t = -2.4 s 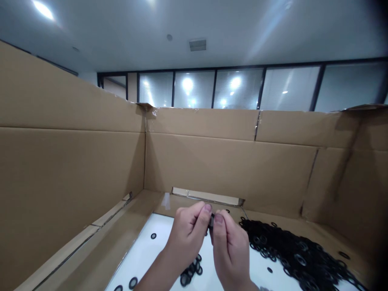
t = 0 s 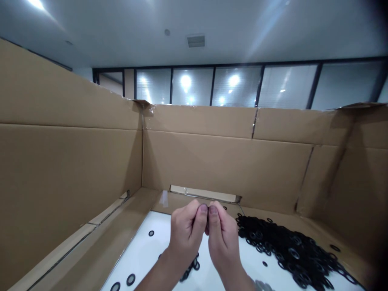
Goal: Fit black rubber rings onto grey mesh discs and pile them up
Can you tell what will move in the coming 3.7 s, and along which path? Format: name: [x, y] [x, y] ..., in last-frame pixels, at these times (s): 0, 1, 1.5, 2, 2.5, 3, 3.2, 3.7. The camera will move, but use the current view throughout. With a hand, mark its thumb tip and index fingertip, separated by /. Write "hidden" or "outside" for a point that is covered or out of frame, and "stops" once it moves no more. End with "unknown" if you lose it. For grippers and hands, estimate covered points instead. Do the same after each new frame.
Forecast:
right hand: [211, 208]/[210, 226] [214, 214]/[212, 234] [208, 208]/[215, 229] [205, 209]/[205, 227] [208, 211]/[205, 227] [211, 209]/[205, 226] [210, 210]/[205, 225] [211, 210]/[208, 227]

